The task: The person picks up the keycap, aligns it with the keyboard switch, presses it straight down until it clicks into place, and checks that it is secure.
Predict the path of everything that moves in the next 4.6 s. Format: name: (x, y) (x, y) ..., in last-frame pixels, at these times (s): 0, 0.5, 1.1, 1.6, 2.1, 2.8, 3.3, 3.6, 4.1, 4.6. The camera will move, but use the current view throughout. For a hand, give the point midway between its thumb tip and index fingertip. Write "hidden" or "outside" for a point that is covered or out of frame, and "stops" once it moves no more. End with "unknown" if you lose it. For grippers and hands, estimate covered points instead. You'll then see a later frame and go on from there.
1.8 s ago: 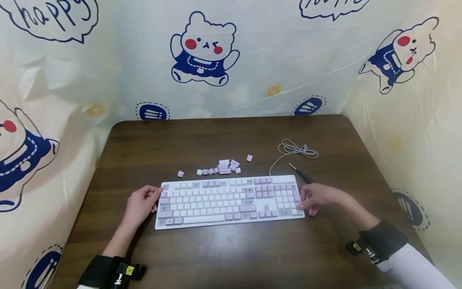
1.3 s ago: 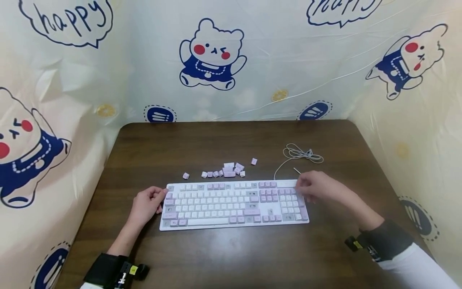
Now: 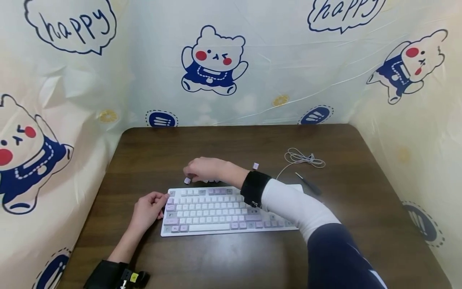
small purple keycap: (187, 181) (185, 180) (187, 178) (208, 175) (251, 176) (300, 189) (302, 194) stops
right hand: (184, 181) (176, 182) (180, 183) (201, 179) (244, 178) (293, 192) (295, 195) stops

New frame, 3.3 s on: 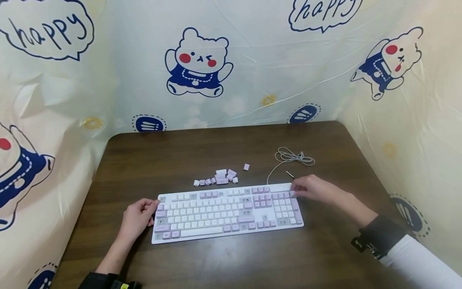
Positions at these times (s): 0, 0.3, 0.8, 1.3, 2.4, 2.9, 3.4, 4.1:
right hand: (285, 195) (286, 196) (285, 196) (284, 197) (287, 195) (285, 196) (285, 196) (273, 186)

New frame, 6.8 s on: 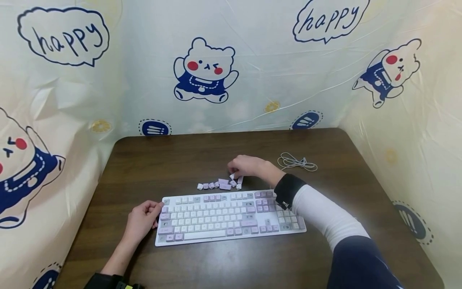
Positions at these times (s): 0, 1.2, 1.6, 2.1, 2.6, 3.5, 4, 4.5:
wide white keycap: (233, 176) (260, 184) (275, 196) (287, 220) (288, 225) (286, 225) (286, 221) (287, 226)
right hand: (226, 177) (254, 185) (269, 198) (280, 221) (281, 226) (278, 227) (277, 221) (279, 228)

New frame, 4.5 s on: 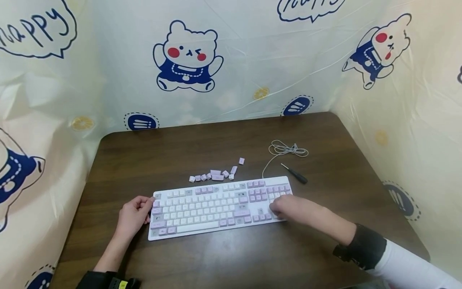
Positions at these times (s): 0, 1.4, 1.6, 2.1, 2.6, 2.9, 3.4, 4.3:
small white keycap: (232, 177) (229, 177) (230, 177) (231, 176) (232, 176) (237, 176) (242, 183) (241, 185)
right hand: (271, 217) (220, 177) (218, 177) (221, 176) (223, 177) (228, 178) (235, 185) (234, 186)

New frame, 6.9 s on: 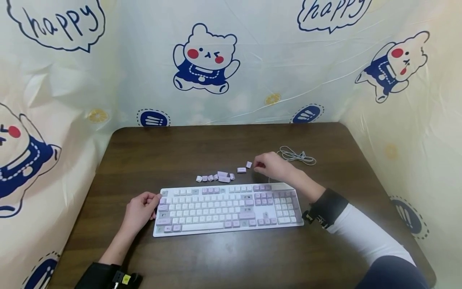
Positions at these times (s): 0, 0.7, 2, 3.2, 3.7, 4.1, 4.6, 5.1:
small purple keycap: (216, 177) (216, 177) (216, 177) (215, 176) (217, 176) (216, 178) (216, 176) (227, 175)
right hand: (247, 170) (248, 173) (248, 177) (208, 177) (208, 176) (208, 179) (209, 179) (220, 178)

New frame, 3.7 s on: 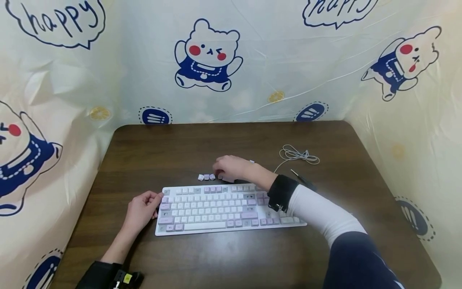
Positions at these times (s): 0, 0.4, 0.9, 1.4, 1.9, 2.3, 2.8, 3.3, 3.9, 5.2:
small purple keycap: (219, 175) (218, 177) (218, 176) (229, 174) (254, 193) (269, 210) (269, 214) stops
right hand: (210, 175) (210, 178) (211, 178) (222, 178) (247, 194) (262, 210) (262, 214) (263, 215) (264, 216) (257, 205)

